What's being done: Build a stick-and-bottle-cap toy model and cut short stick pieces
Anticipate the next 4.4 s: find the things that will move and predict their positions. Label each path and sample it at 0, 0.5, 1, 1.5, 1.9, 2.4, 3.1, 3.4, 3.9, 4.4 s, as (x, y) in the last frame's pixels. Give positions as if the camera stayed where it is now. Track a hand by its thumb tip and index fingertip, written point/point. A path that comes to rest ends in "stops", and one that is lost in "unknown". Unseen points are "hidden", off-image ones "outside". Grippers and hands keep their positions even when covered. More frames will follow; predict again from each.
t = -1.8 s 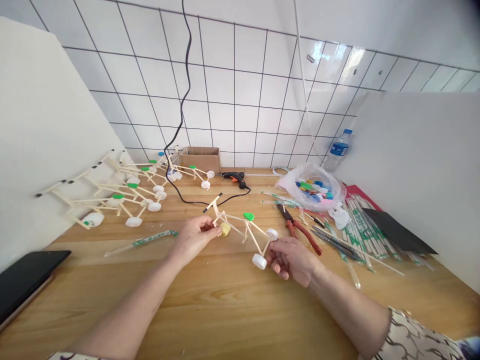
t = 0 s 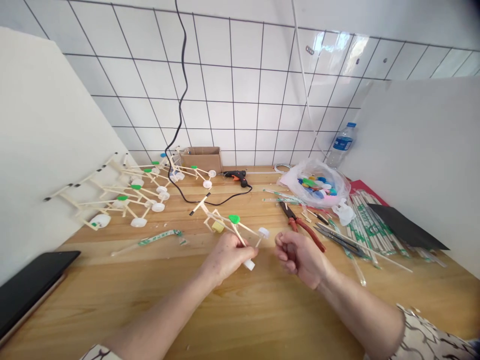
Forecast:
stick tricycle with yellow front wheel and green seat: (231, 228) (240, 231) (239, 230) (240, 231) (240, 231) (241, 232) (247, 231) (247, 232) (246, 234) (249, 236)
left hand: (256, 251)/(250, 261) (258, 254)/(250, 265) (260, 252)/(252, 264) (222, 247)/(206, 254) (213, 236)/(203, 236) (220, 234)/(217, 225) (224, 233)/(221, 231) (227, 234)/(223, 233) (229, 237)/(225, 234) (229, 238)/(228, 230)
right hand: (279, 241)/(283, 247) (278, 239)/(289, 252) (268, 238)/(276, 254) (272, 266)/(282, 270) (261, 269)/(280, 279) (259, 284)/(254, 263) (259, 264)/(261, 255) (261, 261)/(263, 262) (260, 256)/(269, 266) (261, 258)/(270, 270)

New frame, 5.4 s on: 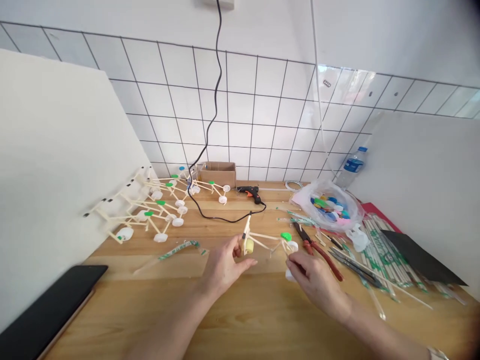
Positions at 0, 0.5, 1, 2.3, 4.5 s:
stick tricycle with yellow front wheel and green seat: (272, 244) (269, 170) (260, 170) (258, 176) (258, 176)
right hand: (290, 263)/(294, 278) (281, 181)/(281, 187) (267, 182)/(269, 180) (253, 196)/(261, 197) (270, 187)/(272, 183)

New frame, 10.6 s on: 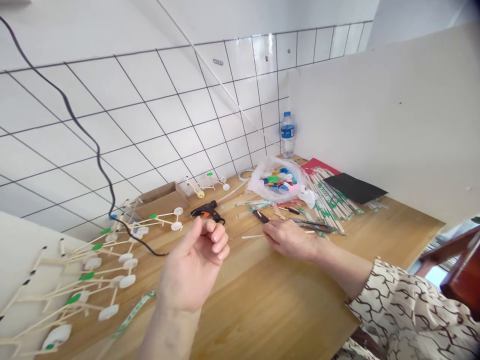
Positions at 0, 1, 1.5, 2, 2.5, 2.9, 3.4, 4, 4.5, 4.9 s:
long wooden stick: (271, 235) (256, 244) (253, 251) (235, 244) (235, 255) (236, 256) (236, 255) (233, 256) (234, 260) (227, 262)
left hand: (205, 215)/(207, 231) (204, 260)/(206, 259) (228, 274)/(231, 276) (213, 266)/(217, 272) (219, 272)/(224, 267) (221, 272)/(227, 268) (221, 271)/(226, 268) (220, 269)/(223, 277) (223, 271)/(227, 269) (221, 271)/(225, 274)
right hand: (269, 235)/(269, 237) (255, 250)/(247, 254) (248, 258)/(246, 262) (257, 223)/(254, 223) (247, 245)/(248, 249) (247, 246)/(250, 249) (249, 242)/(254, 246) (247, 230)/(252, 245) (248, 239)/(258, 250) (253, 223)/(261, 238)

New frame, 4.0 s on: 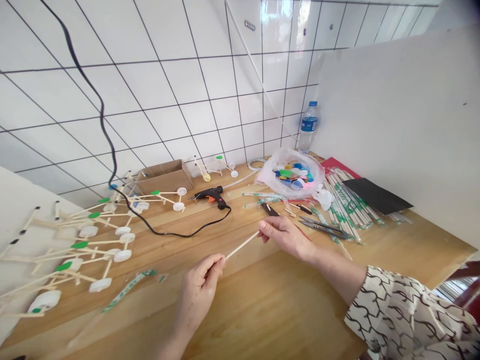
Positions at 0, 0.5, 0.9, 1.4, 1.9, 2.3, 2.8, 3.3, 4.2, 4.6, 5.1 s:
long wooden stick: (239, 248) (240, 253) (231, 254) (226, 255) (231, 261) (231, 261) (229, 265) (212, 258) (212, 276) (211, 269) (205, 271)
red-handled pliers: (275, 214) (275, 214) (275, 214) (275, 214) (275, 214) (275, 214) (275, 214) (275, 214) (280, 218) (275, 216) (270, 223)
left hand: (224, 260)/(225, 269) (227, 263)/(230, 261) (224, 262)/(228, 266) (222, 259)/(224, 267) (227, 264)/(224, 281) (225, 265)/(221, 282) (228, 268)/(231, 270) (214, 252)/(217, 251) (215, 250)/(215, 261) (215, 251)/(214, 263) (212, 249)/(218, 256)
right hand: (259, 223)/(260, 239) (258, 233)/(267, 246) (266, 216)/(273, 234) (267, 222)/(270, 225) (260, 240)/(264, 246) (257, 251)/(263, 249) (262, 265)/(267, 271) (250, 273)/(257, 277) (277, 227)/(284, 235) (272, 224)/(270, 226) (274, 248)/(264, 247)

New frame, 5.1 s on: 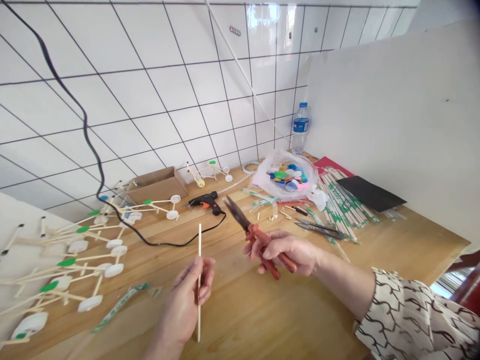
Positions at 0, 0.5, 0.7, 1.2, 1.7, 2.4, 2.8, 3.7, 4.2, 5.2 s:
long wooden stick: (199, 282) (197, 280) (198, 280) (200, 282) (199, 285) (204, 287) (206, 288) (205, 289) (206, 290) (207, 317)
red-handled pliers: (255, 234) (246, 245) (243, 250) (242, 259) (242, 261) (239, 266) (238, 266) (236, 268) (239, 269) (238, 277)
left hand: (206, 259)/(213, 264) (203, 258)/(210, 253) (204, 259)/(211, 254) (209, 260)/(216, 260) (210, 261)/(213, 261) (214, 265)/(212, 279) (218, 267)/(216, 281) (217, 268)/(215, 285) (218, 270)/(215, 288) (227, 271)/(230, 281)
right hand: (268, 254)/(258, 253) (263, 275)/(256, 275) (267, 277)/(259, 277) (269, 281)/(265, 283) (270, 281)/(272, 282) (267, 290)/(263, 294) (265, 293)/(260, 295) (269, 289)/(274, 286) (265, 285)/(258, 282) (273, 299)/(261, 294)

